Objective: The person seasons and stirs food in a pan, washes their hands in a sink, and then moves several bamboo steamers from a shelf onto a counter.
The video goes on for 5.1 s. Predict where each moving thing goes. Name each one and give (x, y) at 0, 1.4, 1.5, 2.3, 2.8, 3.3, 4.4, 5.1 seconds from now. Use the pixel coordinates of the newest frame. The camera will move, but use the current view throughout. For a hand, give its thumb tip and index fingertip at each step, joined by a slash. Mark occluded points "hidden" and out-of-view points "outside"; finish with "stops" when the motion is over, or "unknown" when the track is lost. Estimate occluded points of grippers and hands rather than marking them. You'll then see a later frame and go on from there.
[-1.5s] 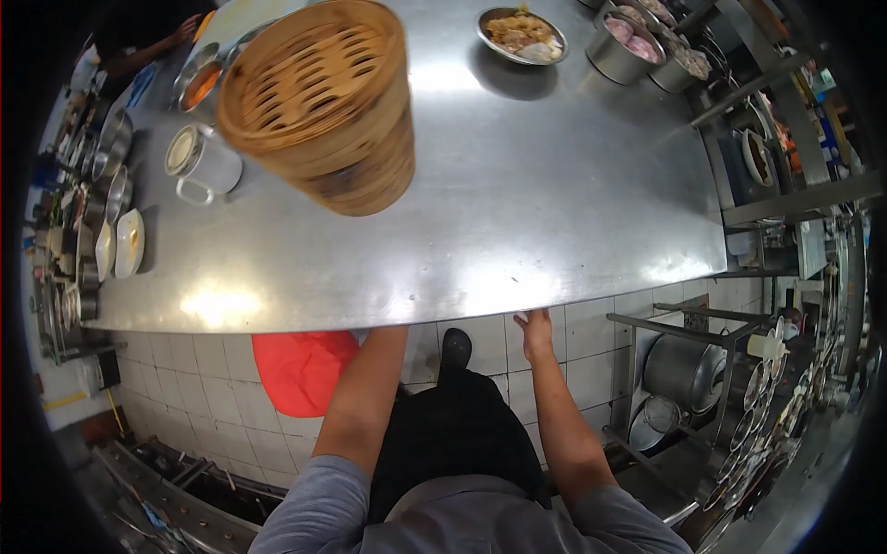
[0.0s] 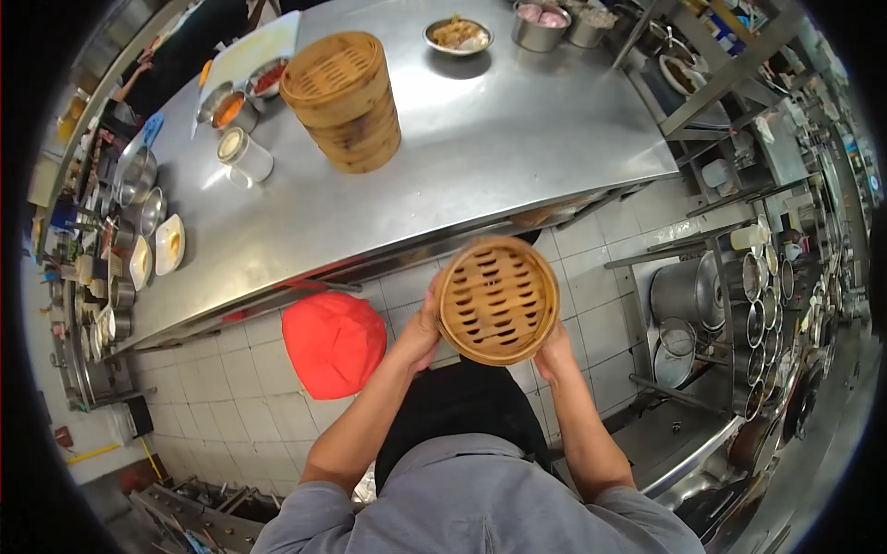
stack of bamboo steamers: (498, 301) (430, 76) stops
stack of bamboo steamers: hidden hidden hidden (541, 265) (598, 198) (529, 73) stops
stack of bamboo steamers: hidden hidden hidden hidden hidden hidden (590, 209) (680, 163)
left hand: (424, 289)/(452, 285) (489, 189)/(494, 184) (490, 187)/(498, 181) (499, 251)/(509, 252) (534, 178)/(549, 183) (514, 155)/(523, 157) (539, 209)/(543, 211) (617, 146)/(618, 158)
right hand: (552, 300)/(530, 294) (578, 183)/(569, 185) (574, 184)/(564, 184) (569, 268)/(559, 265) (644, 220)/(620, 211) (614, 162)/(587, 161) (605, 222)/(592, 217) (688, 204)/(664, 197)

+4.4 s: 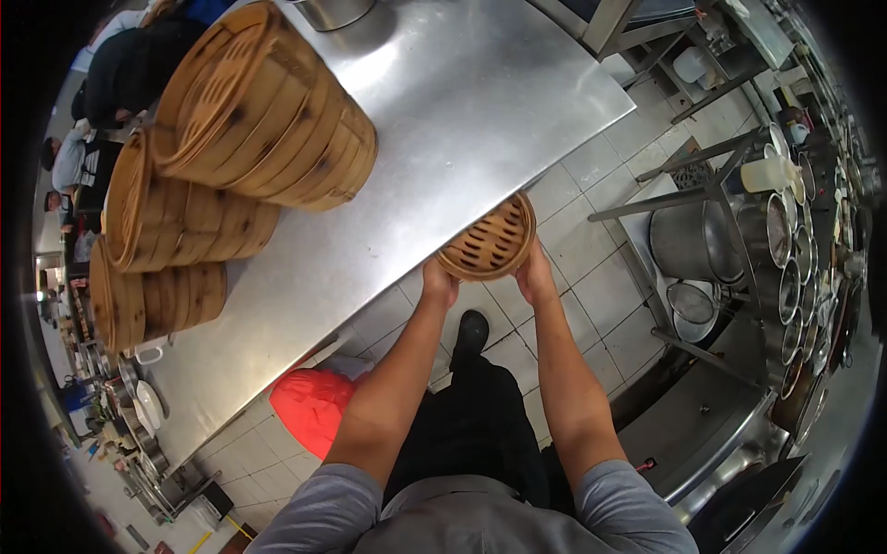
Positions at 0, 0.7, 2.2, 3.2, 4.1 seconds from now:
stack of bamboo steamers: (489, 240) (529, 311) hidden hidden (319, 44)
stack of bamboo steamers: hidden hidden (364, 305) (421, 410) (220, 256)
left hand: (436, 241)/(449, 234) (388, 225)/(451, 199) (322, 296)/(328, 286) (383, 398)/(403, 393) (186, 360)/(214, 332)
right hand: (533, 232)/(517, 222) (648, 258)/(599, 220) (377, 282)/(378, 274) (456, 404)/(456, 388) (302, 306)/(329, 269)

